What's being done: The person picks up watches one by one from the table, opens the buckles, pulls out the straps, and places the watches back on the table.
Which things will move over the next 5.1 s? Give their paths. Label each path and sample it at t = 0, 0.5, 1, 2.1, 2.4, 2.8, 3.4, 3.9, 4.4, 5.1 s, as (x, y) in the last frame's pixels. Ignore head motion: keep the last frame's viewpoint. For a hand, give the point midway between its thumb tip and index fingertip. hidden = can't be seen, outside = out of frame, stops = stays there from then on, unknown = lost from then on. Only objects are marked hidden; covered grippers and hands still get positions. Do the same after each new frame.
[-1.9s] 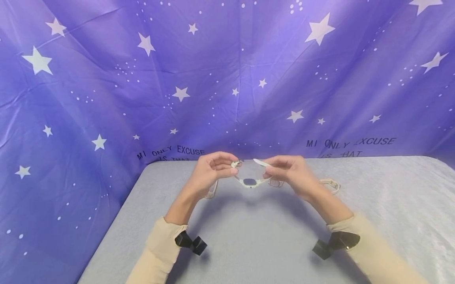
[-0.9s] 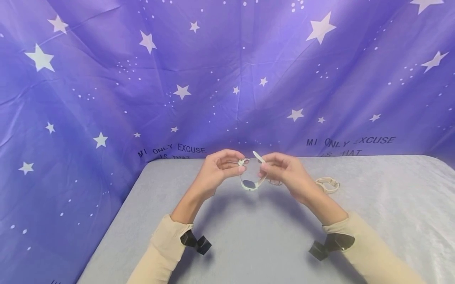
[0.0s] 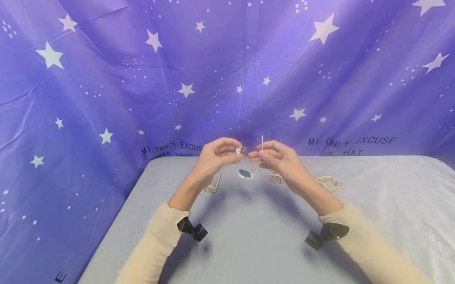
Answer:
mint green watch: (246, 173) (240, 175) (236, 176) (232, 183) (231, 182) (231, 181) (231, 181) (231, 181) (233, 182) (239, 175)
left hand: (244, 153) (238, 153) (231, 162) (230, 167) (229, 169) (228, 168) (224, 168) (225, 167) (226, 166) (255, 146)
right hand: (261, 153) (253, 153) (250, 160) (243, 170) (243, 171) (242, 170) (242, 171) (242, 171) (243, 165) (278, 146)

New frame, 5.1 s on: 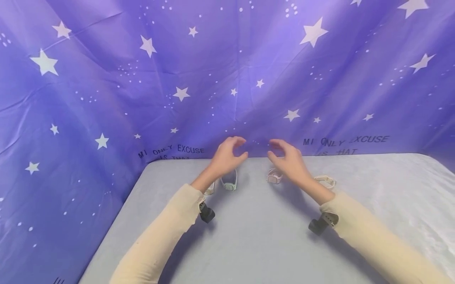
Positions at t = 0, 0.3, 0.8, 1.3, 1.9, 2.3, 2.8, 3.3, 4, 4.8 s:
pink watch: (274, 176) (274, 176) (274, 176) (274, 176) (274, 175) (274, 175) (274, 175) (274, 176) (264, 164) (255, 169)
left hand: (250, 148) (265, 155) (274, 169) (274, 173) (274, 174) (273, 174) (274, 175) (274, 176) (263, 166) (253, 175)
right hand: (273, 147) (280, 156) (285, 168) (285, 173) (285, 174) (284, 174) (284, 174) (283, 175) (272, 164) (264, 170)

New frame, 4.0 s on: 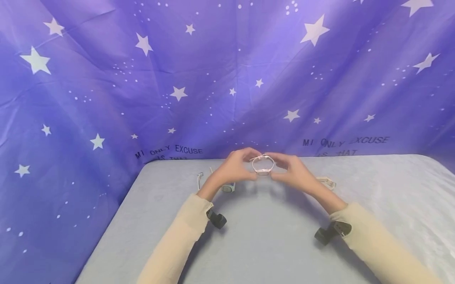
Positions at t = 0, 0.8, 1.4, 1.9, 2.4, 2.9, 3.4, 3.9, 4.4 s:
pink watch: (263, 166) (254, 172) (252, 176) (254, 171) (255, 169) (255, 171) (256, 175) (254, 177) (252, 180)
left hand: (262, 168) (252, 176) (255, 176) (257, 168) (253, 167) (254, 169) (257, 171) (259, 173) (260, 174)
right hand: (272, 165) (263, 172) (262, 175) (263, 168) (265, 167) (264, 169) (264, 169) (262, 170) (261, 172)

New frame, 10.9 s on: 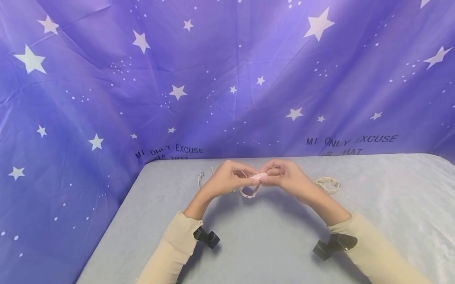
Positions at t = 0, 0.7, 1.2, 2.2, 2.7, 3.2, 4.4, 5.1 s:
right hand: (264, 178) (264, 177) (265, 174) (263, 175) (266, 172) (269, 168) (267, 165) (271, 163)

